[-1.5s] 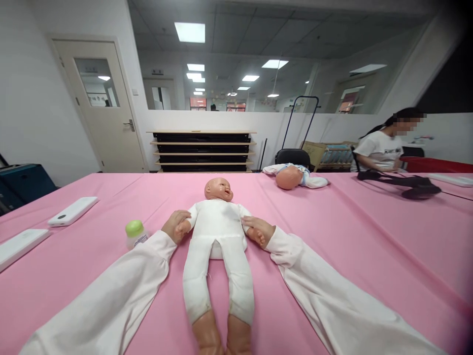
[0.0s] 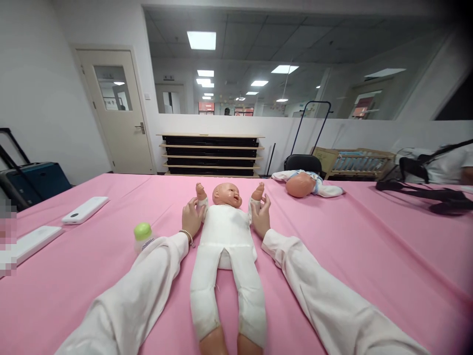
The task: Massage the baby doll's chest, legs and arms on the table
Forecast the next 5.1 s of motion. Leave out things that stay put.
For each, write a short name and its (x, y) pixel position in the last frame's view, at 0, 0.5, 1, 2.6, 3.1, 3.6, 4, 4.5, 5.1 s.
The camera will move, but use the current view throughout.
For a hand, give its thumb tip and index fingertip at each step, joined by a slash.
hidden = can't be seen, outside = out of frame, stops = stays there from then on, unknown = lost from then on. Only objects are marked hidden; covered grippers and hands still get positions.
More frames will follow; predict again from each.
left hand: (203, 206)/(197, 198) (203, 205)/(205, 201) (202, 205)/(203, 200) (192, 233)/(195, 220) (193, 245)/(201, 227) (194, 234)/(191, 216) (202, 203)/(201, 197) (207, 204)/(208, 197) (192, 239)/(200, 228)
right hand: (252, 204)/(263, 194) (246, 204)/(248, 197) (246, 205)/(246, 196) (260, 245)/(256, 236) unknown

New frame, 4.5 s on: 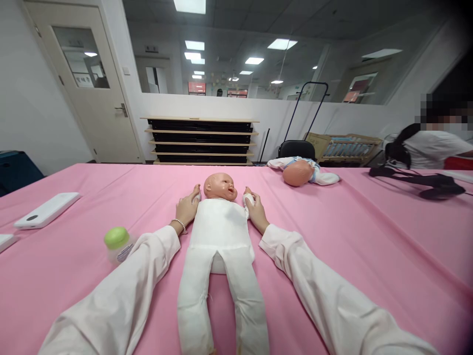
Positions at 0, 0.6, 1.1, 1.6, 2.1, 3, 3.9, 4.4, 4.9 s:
left hand: (198, 198)/(199, 189) (180, 241)/(189, 228) (177, 249)/(188, 232) (188, 209)/(180, 205) (198, 198)/(202, 196) (184, 243)/(188, 230) (194, 189)/(189, 181) (196, 196)/(180, 179) (170, 253)/(188, 245)
right hand: (246, 198)/(250, 192) (260, 217)/(254, 220) (257, 223)/(251, 220) (253, 206)/(263, 192) (247, 196)/(249, 189) (254, 225)/(248, 222) (253, 190)/(254, 186) (253, 199)/(265, 186) (261, 248)/(252, 238)

